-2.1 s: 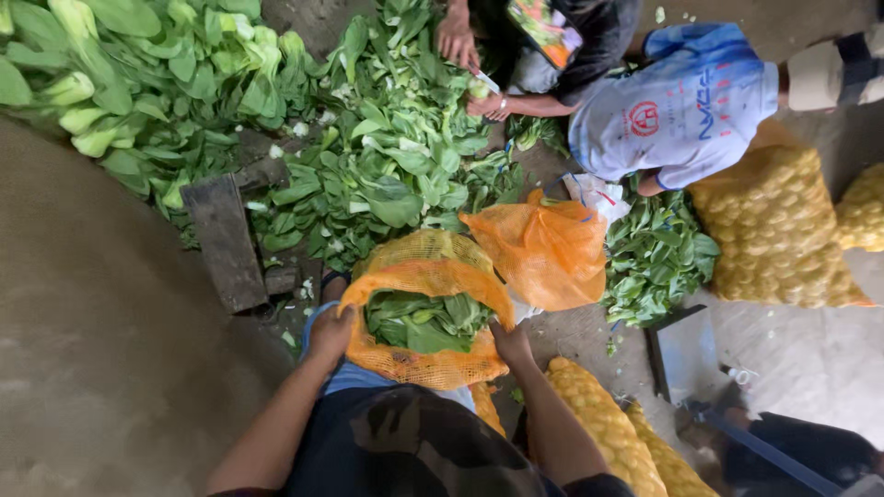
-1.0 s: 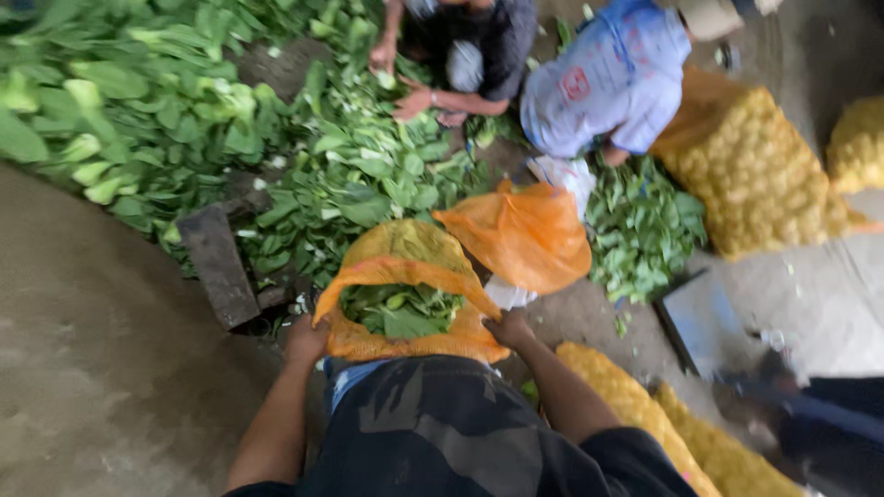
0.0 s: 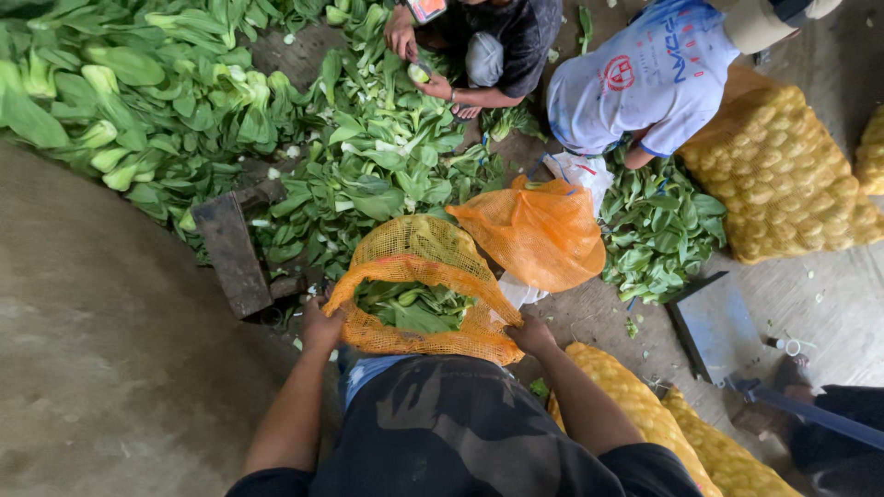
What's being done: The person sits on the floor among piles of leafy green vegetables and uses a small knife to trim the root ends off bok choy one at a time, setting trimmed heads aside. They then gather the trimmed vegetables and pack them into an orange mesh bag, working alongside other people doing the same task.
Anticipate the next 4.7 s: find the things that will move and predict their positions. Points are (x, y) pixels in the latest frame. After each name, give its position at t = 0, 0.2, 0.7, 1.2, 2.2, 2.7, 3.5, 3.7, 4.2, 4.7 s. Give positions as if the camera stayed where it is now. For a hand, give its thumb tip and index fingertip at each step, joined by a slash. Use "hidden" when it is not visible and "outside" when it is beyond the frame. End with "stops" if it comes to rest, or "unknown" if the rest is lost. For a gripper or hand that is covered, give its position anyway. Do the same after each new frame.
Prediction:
orange mesh bag of leafy greens: (420, 293) (419, 293) (419, 292) (418, 290) (421, 288) (417, 291) (416, 249) (429, 254) (428, 280) (430, 293)
left hand: (348, 298)/(325, 288) (347, 300)/(327, 289) (348, 302)/(327, 290) (351, 290)/(325, 275) (356, 292)/(337, 285) (350, 300)/(333, 289) (323, 258)/(310, 254) (344, 249)/(347, 252) (366, 272)/(369, 265) (367, 324)/(363, 311)
right hand: (497, 324)/(507, 312) (497, 323)/(508, 311) (495, 320)/(506, 304) (493, 317)/(507, 306) (493, 317)/(504, 302) (495, 325)/(513, 309) (534, 258)/(533, 258) (518, 261)/(510, 263) (520, 293)/(518, 285) (523, 318)/(512, 317)

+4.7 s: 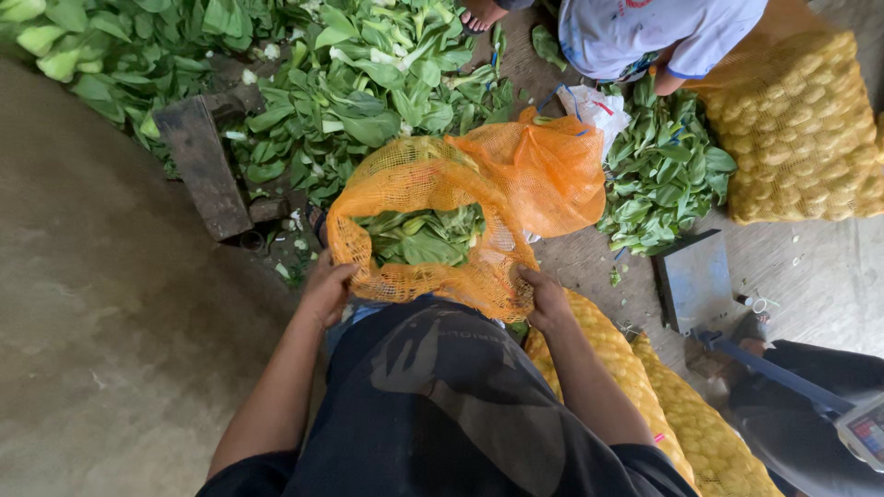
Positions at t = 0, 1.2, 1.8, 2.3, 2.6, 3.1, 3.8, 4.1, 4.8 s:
left hand: (355, 261)/(351, 245) (345, 235)/(346, 222) (348, 230)/(349, 218) (344, 231)/(347, 220) (344, 231)/(346, 218) (345, 229)/(348, 217) (345, 224)/(348, 213) (347, 223)/(348, 213) (343, 210)/(349, 199)
right hand: (521, 266)/(509, 264) (513, 256)/(506, 257) (508, 257)/(503, 256) (508, 261)/(507, 251) (508, 260)/(507, 253) (505, 261)/(499, 257) (508, 258)/(503, 252) (502, 259)/(496, 255) (513, 238)/(504, 234)

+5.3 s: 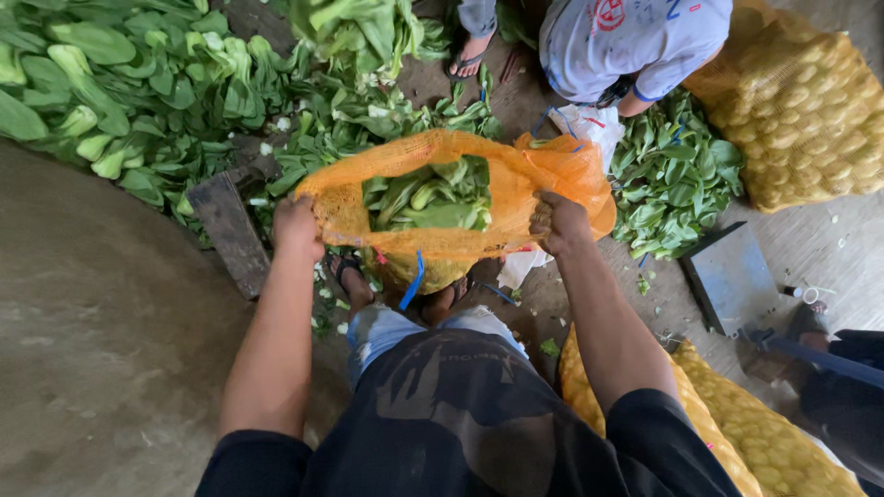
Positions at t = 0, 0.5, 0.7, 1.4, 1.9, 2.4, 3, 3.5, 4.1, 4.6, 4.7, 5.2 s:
orange mesh bag of leafy greens: (425, 207) (426, 233) (430, 244) (450, 232) (456, 225) (444, 247) (438, 251) (442, 249) (423, 267) (444, 278) (446, 273) (434, 210)
head of bok choy: hidden hidden hidden hidden hidden hidden hidden hidden hidden hidden (513, 222) outside
left hand: (310, 186)/(319, 183) (319, 175)/(324, 164) (319, 186)/(322, 174) (358, 196)/(354, 182) (376, 225)/(377, 210) (409, 276)/(413, 266) (423, 295)/(428, 285) (426, 294)/(430, 286) (410, 318)/(414, 308) (409, 300)/(411, 289) (409, 296)/(409, 285) (370, 259)/(376, 245)
right hand: (541, 186)/(537, 186) (538, 182)/(532, 189) (540, 192)/(537, 195) (560, 217)/(556, 214) (545, 222)/(551, 235) (524, 215)/(534, 223) (532, 222)/(545, 229) (539, 233)/(552, 209) (467, 231)/(481, 223) (495, 252)/(505, 219) (506, 261)/(515, 225) outside

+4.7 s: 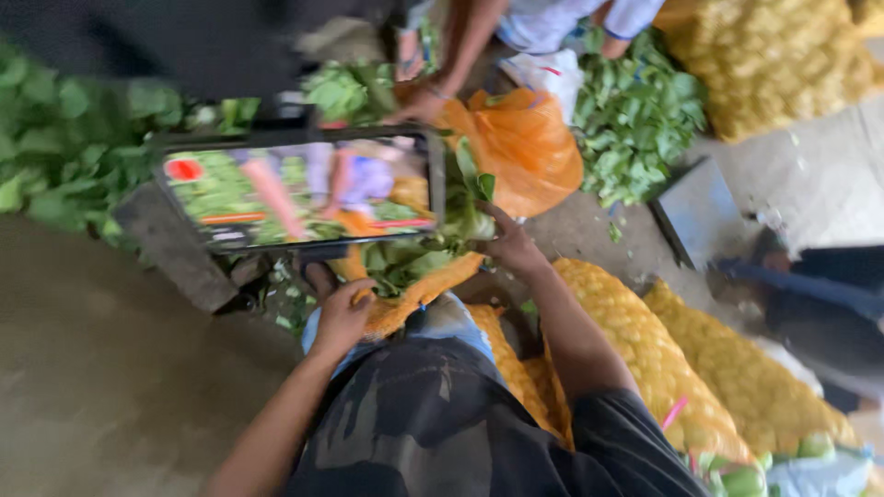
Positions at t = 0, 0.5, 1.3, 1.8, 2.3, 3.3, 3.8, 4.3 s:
orange mesh bag of leafy greens: (407, 262) (383, 197) (399, 203) (339, 240) (365, 208) (403, 240) (409, 215) (384, 219)
head of bok choy: (470, 200) (683, 488) (540, 355) outside hidden hidden hidden hidden
left hand: (371, 294)/(370, 282) (321, 262)/(326, 245) (348, 259)/(349, 246) (302, 273)/(308, 249) (338, 281)/(319, 237) (286, 207)/(288, 193) (315, 239)/(297, 204) (312, 262)/(290, 223)
right hand: (467, 245)/(472, 202) outside (548, 388)/(548, 361) outside (429, 228)/(429, 212) (498, 213)/(490, 208) (510, 235)/(508, 237) (492, 295)/(497, 294)

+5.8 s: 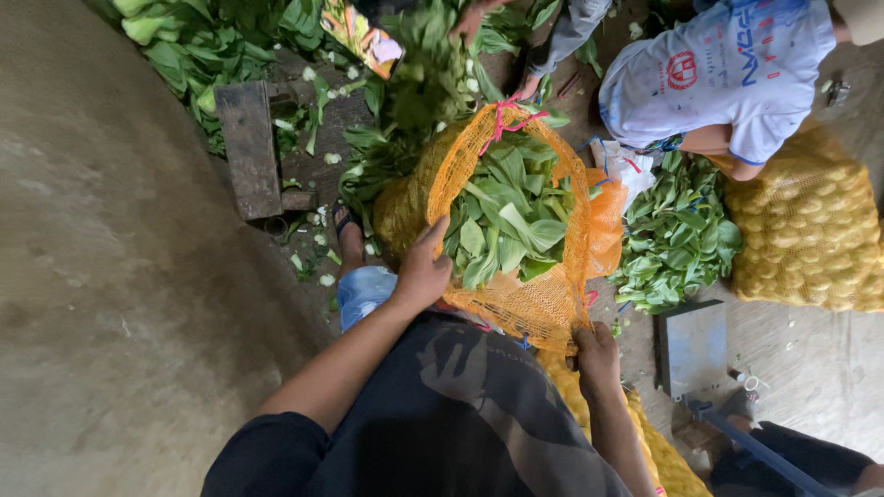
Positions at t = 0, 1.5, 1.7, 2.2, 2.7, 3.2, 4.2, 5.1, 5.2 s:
orange mesh bag of leafy greens: (490, 228) (511, 218) (515, 215) (513, 195) (510, 194) (514, 190) (498, 239) (516, 229) (518, 234)
left hand: (444, 254)/(444, 215) (420, 225)/(421, 182) (427, 210)/(428, 168) (427, 212)/(429, 169) (433, 213)/(432, 181) (421, 212)/(429, 175) (404, 286)/(402, 241) (428, 259)/(424, 215) (426, 257)/(427, 214)
right hand: (578, 330)/(575, 329) (579, 298)/(577, 293) (582, 297)/(582, 294) (576, 290)/(576, 286) (539, 294)/(544, 296) (553, 311)/(556, 307) (548, 296)/(583, 306) (551, 331)/(540, 333) (551, 330)/(545, 326)

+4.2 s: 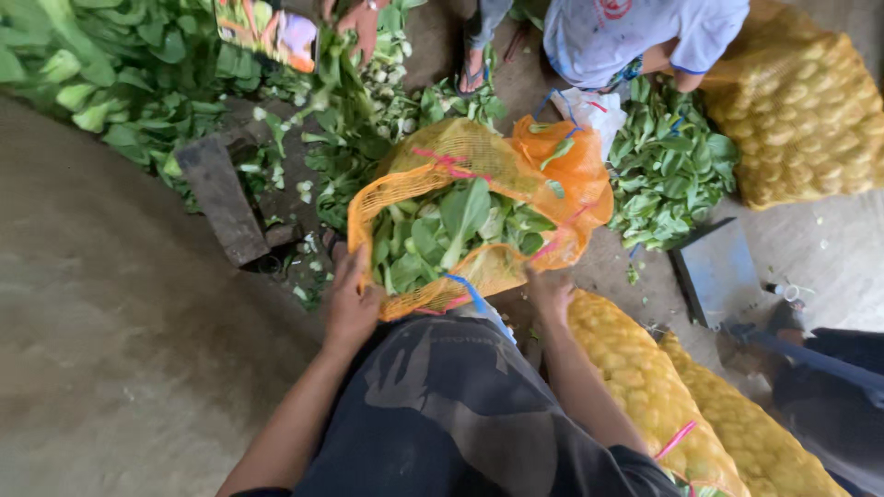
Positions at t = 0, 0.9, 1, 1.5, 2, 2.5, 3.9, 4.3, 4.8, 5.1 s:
orange mesh bag of leafy greens: (456, 218) (467, 204) (470, 208) (465, 198) (471, 197) (466, 229) (629, 163) (474, 194) (543, 175) (669, 113)
left hand: (374, 288)/(360, 246) (389, 256)/(372, 216) (386, 255)/(375, 214) (382, 232)/(370, 193) (416, 259)/(417, 220) (423, 277)/(412, 269) (312, 116)/(358, 126) (392, 153)/(387, 162) (452, 101)/(457, 113) outside
right hand: (524, 260)/(565, 260) (532, 293)/(522, 298) (532, 292)/(526, 290) (532, 282)/(523, 289) (543, 296)/(539, 312) (545, 294)/(540, 289) outside (562, 263)/(549, 271) (695, 230)/(655, 256) outside

